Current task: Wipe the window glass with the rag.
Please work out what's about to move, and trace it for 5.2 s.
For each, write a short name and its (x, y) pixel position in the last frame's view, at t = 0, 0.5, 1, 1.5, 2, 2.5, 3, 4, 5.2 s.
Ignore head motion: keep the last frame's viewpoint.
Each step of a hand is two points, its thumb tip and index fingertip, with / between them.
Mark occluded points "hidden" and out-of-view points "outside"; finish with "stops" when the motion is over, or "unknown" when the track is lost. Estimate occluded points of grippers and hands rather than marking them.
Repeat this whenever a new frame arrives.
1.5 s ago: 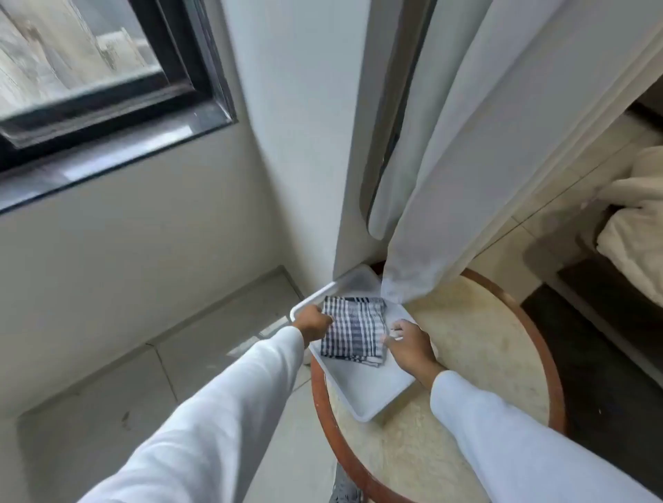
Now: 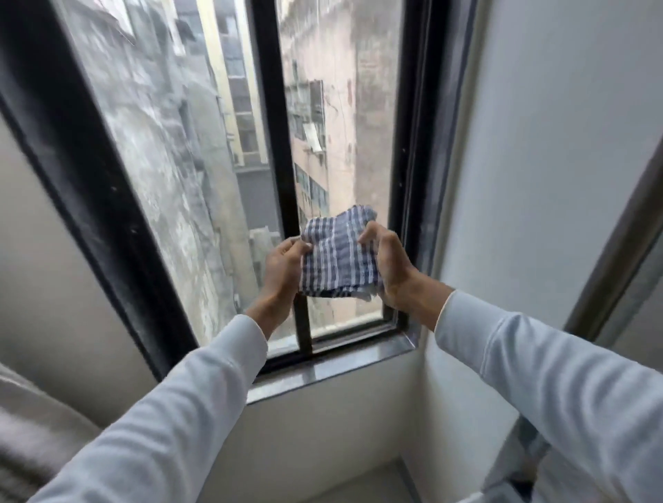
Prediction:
blue and white checked rag: (338, 254) (261, 147) (190, 110) (184, 65) (220, 115) (195, 151) (223, 213) (321, 140) (325, 116)
left hand: (309, 249)/(320, 250) (181, 150)/(177, 141) (108, 105)/(50, 61) (104, 108)/(50, 66) (103, 108)/(52, 67) (103, 109)/(56, 65) (100, 106)/(47, 66) (281, 113)/(272, 72) (282, 113)/(277, 72)
right hand: (360, 244)/(341, 245) (268, 145)/(260, 126) (164, 142)/(154, 97) (173, 87)/(161, 40) (206, 133)/(196, 88) (194, 171)/(160, 143) (231, 223)/(199, 217) (312, 155)/(296, 132) (306, 136)/(297, 105)

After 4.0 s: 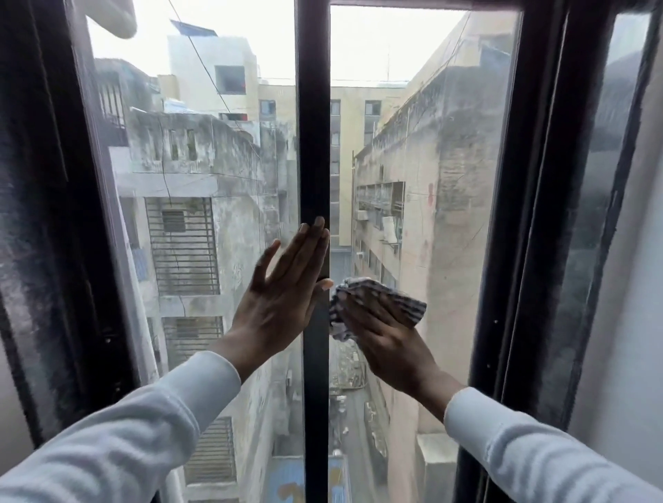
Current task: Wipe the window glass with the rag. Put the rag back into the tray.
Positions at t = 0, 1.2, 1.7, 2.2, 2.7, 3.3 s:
blue and white checked rag: (373, 305) (381, 277) (397, 309) (391, 322) outside outside
left hand: (321, 274)/(315, 230) (320, 276)/(319, 232) (317, 276)/(318, 230) (339, 267)/(372, 308) (395, 494)/outside outside
right hand: (358, 321)/(340, 293) (353, 298)/(345, 262) (394, 293)/(385, 278) (429, 296)/(388, 281) outside unknown

